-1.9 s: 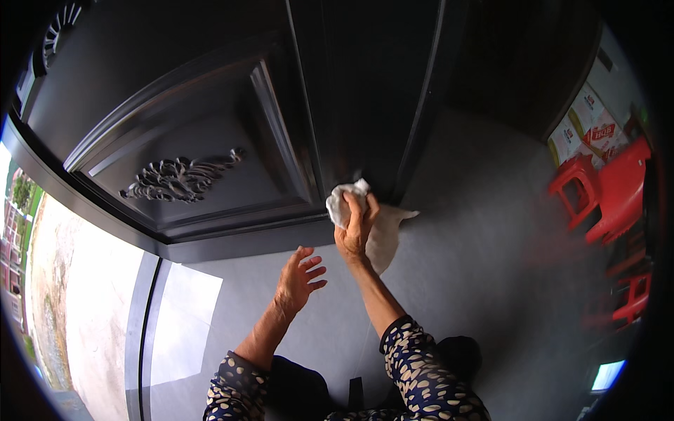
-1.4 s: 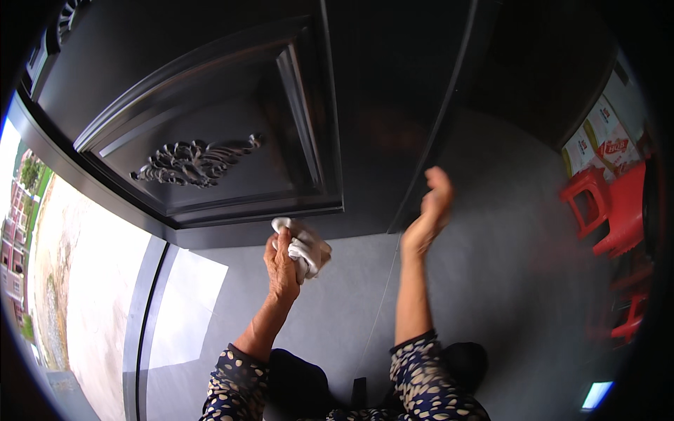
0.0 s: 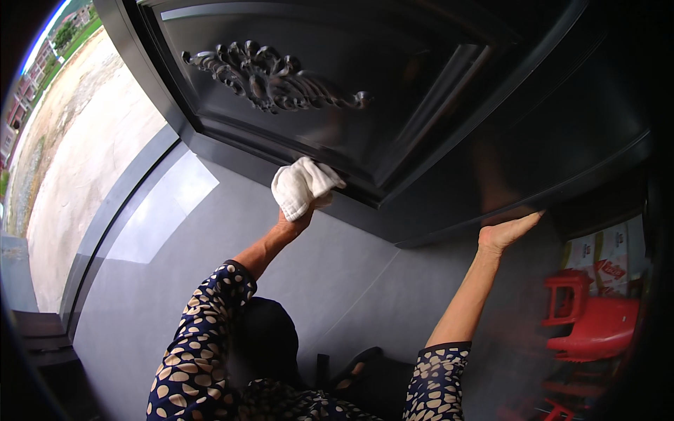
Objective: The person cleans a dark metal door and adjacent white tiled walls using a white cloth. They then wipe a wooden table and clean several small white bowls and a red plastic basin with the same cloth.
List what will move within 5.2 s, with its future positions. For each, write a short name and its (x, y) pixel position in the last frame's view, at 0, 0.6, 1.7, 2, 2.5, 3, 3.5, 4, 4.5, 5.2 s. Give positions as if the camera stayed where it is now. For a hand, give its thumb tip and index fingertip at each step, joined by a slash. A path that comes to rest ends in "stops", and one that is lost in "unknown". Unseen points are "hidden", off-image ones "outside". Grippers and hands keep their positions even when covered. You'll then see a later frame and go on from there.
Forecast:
white cloth: (303, 185) (292, 176) (270, 168) (255, 162) (185, 134) (294, 182) (338, 205) (323, 213) (249, 173) (250, 158)
dark metal door: (379, 89) (318, 63) (318, 64) (325, 73) (343, 103) (302, 68) (228, 68) (236, 69) (232, 67) (243, 69)
left hand: (327, 184)/(328, 184) (302, 183)/(302, 163) (295, 181)/(269, 152) (269, 165)/(253, 153) (195, 141)/(181, 125) (294, 169)/(298, 165) (344, 196)/(348, 190) (318, 186)/(316, 186) (237, 164)/(235, 162) (260, 181)/(265, 161)
right hand: (543, 210)/(542, 191) (537, 201)/(523, 181) (535, 197)/(520, 178) (533, 208)/(515, 191) (515, 238)/(507, 218) (535, 195)/(521, 169) (476, 169)/(468, 140) (472, 176)/(466, 149) (475, 164)/(467, 141) (488, 171)/(476, 149)

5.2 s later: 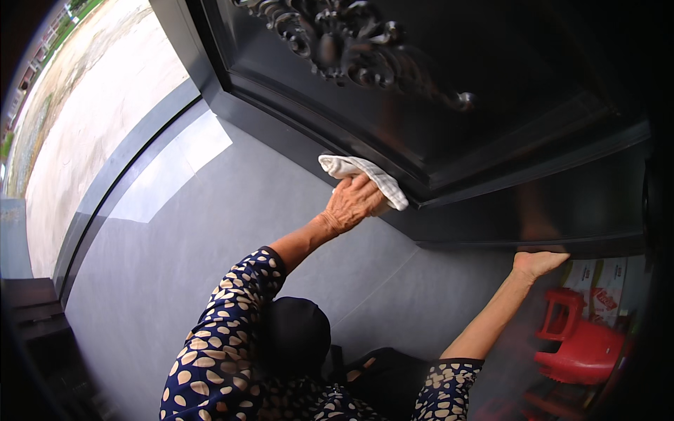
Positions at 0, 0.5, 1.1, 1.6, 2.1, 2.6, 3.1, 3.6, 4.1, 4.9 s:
white cloth: (365, 177) (294, 139) (332, 128) (414, 163) (343, 113) (440, 127) (416, 170) (484, 93) outside outside
dark metal door: (411, 89) (416, 86) (421, 78) (423, 72) (431, 73) (430, 65) (437, 65) (440, 55) (436, 57) hidden
left hand: (373, 204)/(385, 186) (309, 155)/(298, 128) (331, 121)/(307, 108) (447, 190)/(451, 176) (346, 103)/(322, 84) (494, 160)/(510, 143) (416, 186)/(430, 173) (489, 123)/(527, 116) (361, 26)/outside (333, 6)/outside

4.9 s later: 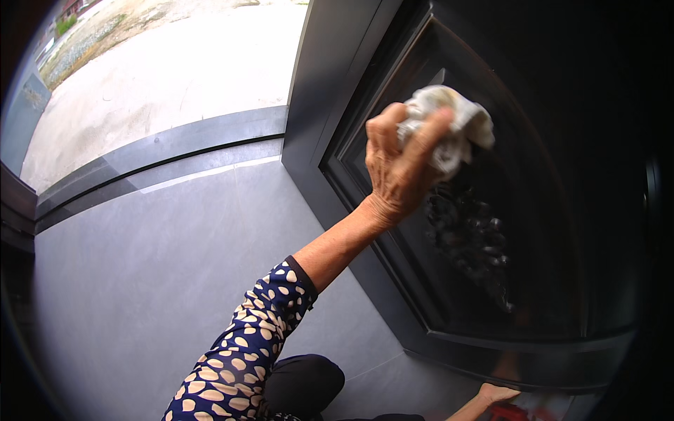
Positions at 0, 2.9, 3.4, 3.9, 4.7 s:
white cloth: (447, 126) (348, 202) (322, 94) (326, 186) (499, 76)
left hand: (447, 155)/(451, 116) (350, 196)/(347, 182) (305, 100)/(299, 79) (329, 187)/(330, 179) (518, 125)/(526, 102)

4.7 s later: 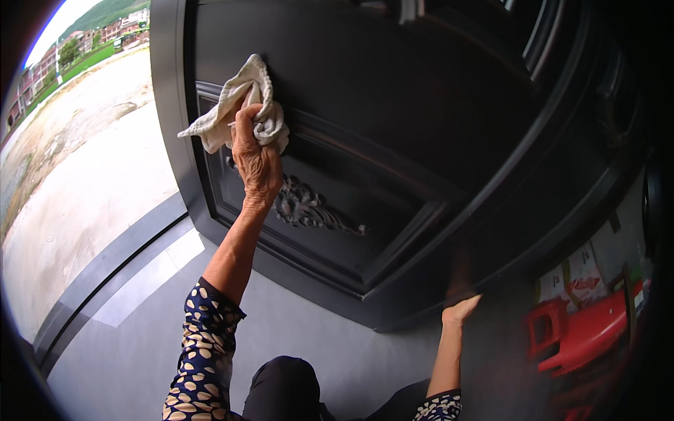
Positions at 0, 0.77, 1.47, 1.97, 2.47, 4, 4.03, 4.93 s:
white cloth: (242, 111) (357, 166) (432, 294) (464, 260) (522, 222) (472, 193) (464, 194) (469, 223)
dark metal door: (379, 137) (334, 118) (337, 121) (337, 121) (337, 121) (316, 34) (317, 36) (348, 26)
left hand: (273, 127)/(266, 111) (394, 191)/(404, 171) (426, 285)/(446, 276) (393, 273)/(400, 272) (435, 252)/(465, 234) (475, 230)/(496, 178) (470, 229)/(492, 177) (467, 191)/(494, 151)
right hand: (485, 288)/(472, 274) (488, 262)/(477, 248) (397, 326)/(430, 291) (441, 262)/(445, 252) (537, 207)/(541, 185) (474, 199)/(475, 169) (467, 205)/(467, 175) (469, 203)/(468, 177)

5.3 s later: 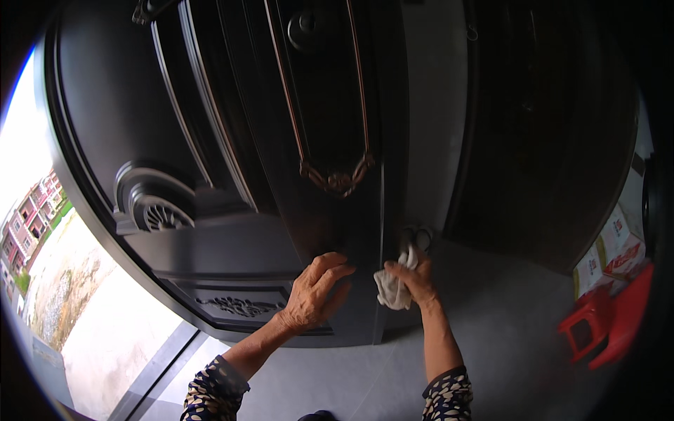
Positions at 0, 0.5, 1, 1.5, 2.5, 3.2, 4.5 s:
white cloth: (396, 283) (379, 64) (354, 4) outside outside (432, 288) (468, 212)
dark metal door: (221, 168) (221, 168) (175, 74) (193, 66) (159, 75) (154, 121) (133, 170)
left hand: (342, 283)/(347, 267) (244, 153)/(212, 94) (307, 121)/(267, 115) (327, 121)/(283, 127) (309, 77)/(292, 64) (254, 107)/(240, 102) (230, 117)/(218, 117)
right hand: (384, 264)/(387, 244) (380, 28)/(378, 35) (350, 21)/outside outside outside (427, 263)/(431, 255) (481, 188)/(480, 202)

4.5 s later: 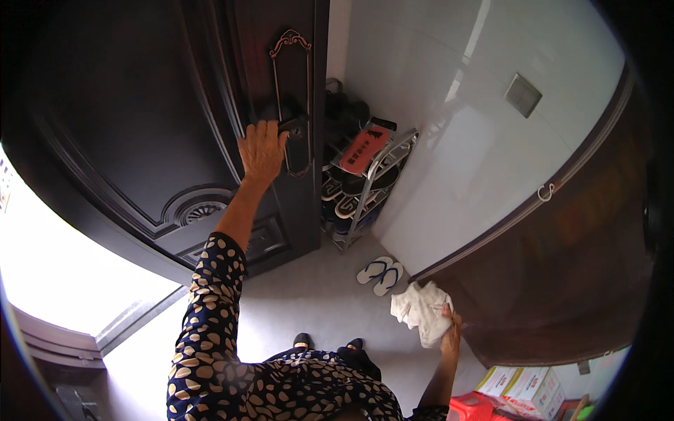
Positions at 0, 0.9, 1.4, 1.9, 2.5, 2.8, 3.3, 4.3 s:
white cloth: (423, 312) (468, 262) (469, 260) (491, 238) (479, 202) (530, 160) (525, 141) (500, 155)
dark metal door: (179, 132) (175, 116) (197, 133) (240, 138) stops
left hand: (283, 134)/(272, 127) (271, 123)/(262, 119) (296, 128)/(289, 114) (469, 251)/(466, 233) (469, 188)/(478, 184) (538, 169)/(531, 148) (550, 153)/(546, 130) (520, 158)/(508, 135)
right hand: (443, 306)/(440, 309) (502, 262)/(489, 248) (505, 257)/(491, 241) (529, 226)/(515, 214) (543, 209)/(539, 199) (570, 154)/(571, 141) (564, 128)/(570, 112) (538, 155)/(549, 136)

